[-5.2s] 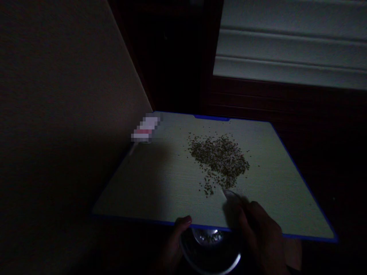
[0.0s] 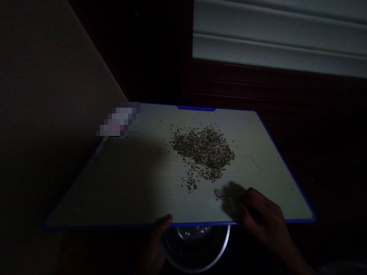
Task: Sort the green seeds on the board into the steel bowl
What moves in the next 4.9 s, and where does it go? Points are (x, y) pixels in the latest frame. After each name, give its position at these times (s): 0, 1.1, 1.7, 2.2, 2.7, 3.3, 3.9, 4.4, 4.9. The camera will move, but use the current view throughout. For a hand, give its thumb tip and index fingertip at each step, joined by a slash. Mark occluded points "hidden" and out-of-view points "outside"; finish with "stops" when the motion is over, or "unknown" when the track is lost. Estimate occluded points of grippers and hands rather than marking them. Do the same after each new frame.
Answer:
small metal spoon: (228, 197) (214, 208) (248, 161) (230, 159) (214, 188) (241, 199) (234, 209) (230, 217) (227, 217)
right hand: (240, 208)/(240, 210) (228, 222)/(225, 223) (256, 175)/(253, 174) (238, 170)/(234, 170) (225, 200)/(220, 202) (253, 210)/(250, 209) (250, 220)/(242, 212) (249, 225)/(243, 217) (246, 225)/(239, 217)

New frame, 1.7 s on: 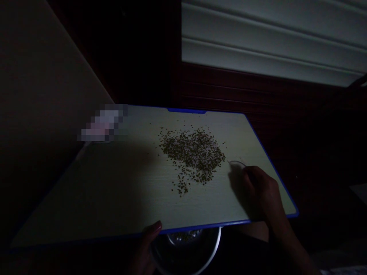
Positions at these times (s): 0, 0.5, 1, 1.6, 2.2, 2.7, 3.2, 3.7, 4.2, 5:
small metal spoon: (237, 163) (220, 161) (204, 191) (231, 200) (225, 211) (221, 219) (218, 219) (211, 220) (204, 221) (217, 209)
left hand: (162, 225)/(160, 223) (161, 222)/(163, 221) (162, 222)/(162, 224) (161, 222)/(165, 223) (162, 220)/(165, 219) (161, 221)/(165, 221) (162, 220)/(165, 216) (161, 221)/(164, 217) (161, 221)/(167, 212) (160, 221)/(166, 213)
right hand: (245, 175)/(243, 174) (228, 172)/(224, 172) (216, 202)/(211, 205) (243, 211)/(240, 209) (240, 221)/(233, 213) (239, 225)/(234, 218) (236, 226)/(229, 218) (228, 224)/(221, 221) (218, 225)/(210, 221) (226, 213)/(221, 212)

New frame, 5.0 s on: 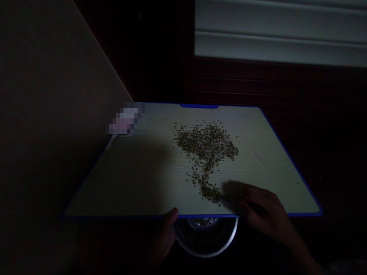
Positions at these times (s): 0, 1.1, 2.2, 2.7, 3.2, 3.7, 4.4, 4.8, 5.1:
small metal spoon: (231, 199) (225, 209) (231, 203) (228, 211) (239, 200) (237, 197) (237, 202) (235, 206) (233, 211)
right hand: (240, 204)/(234, 202) (239, 213)/(240, 218) (245, 208)/(243, 211) (247, 213)/(245, 217) (252, 206)/(246, 201) (253, 205)/(247, 203) (252, 209)/(250, 212) (253, 213)/(251, 215) (252, 216)/(251, 218)

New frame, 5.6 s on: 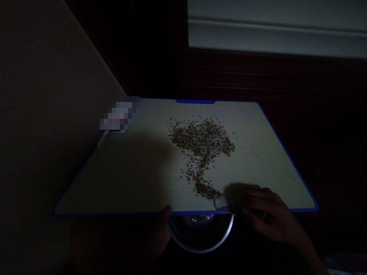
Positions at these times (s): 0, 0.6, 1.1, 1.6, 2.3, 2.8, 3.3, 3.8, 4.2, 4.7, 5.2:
small metal spoon: (226, 207) (225, 209) (232, 195) (231, 208) (229, 200) (229, 198) (229, 199) (227, 202) stops
left hand: (169, 205)/(173, 198) (170, 205)/(171, 196) (170, 204)/(172, 195) (170, 205)/(172, 201) (169, 204)/(169, 194) (169, 204)/(172, 196) (171, 206)/(169, 205) (168, 205)/(170, 198) (170, 204)/(172, 196) stops
right hand: (245, 212)/(242, 211) (243, 213)/(239, 212) (246, 202)/(241, 202) (249, 209)/(249, 214) (246, 207)/(245, 210) (244, 204)/(239, 204) (244, 206)/(242, 207) (244, 209)/(240, 208) (244, 209)/(241, 208) (246, 210)/(242, 209) (247, 210)/(242, 207)

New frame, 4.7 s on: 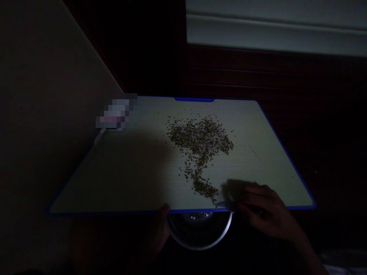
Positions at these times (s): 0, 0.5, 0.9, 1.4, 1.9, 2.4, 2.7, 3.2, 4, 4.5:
left hand: (167, 203)/(169, 192) (167, 202)/(168, 194) (168, 203)/(168, 204) (169, 204)/(167, 205) (167, 204)/(168, 202) (167, 203)/(168, 203) (169, 203)/(169, 205) (167, 204)/(167, 199) (168, 203)/(167, 203) (169, 204)/(170, 205)

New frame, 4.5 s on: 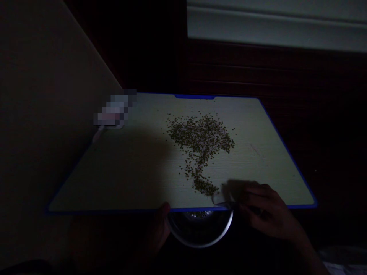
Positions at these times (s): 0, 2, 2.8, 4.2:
small metal spoon: (224, 202) (232, 187) (228, 193) (227, 203)
steel bowl: (201, 222) hidden (199, 210) (201, 212)
right hand: (242, 208)/(241, 212) (244, 193)/(241, 194) (241, 200)/(237, 196) (239, 210)/(233, 203)

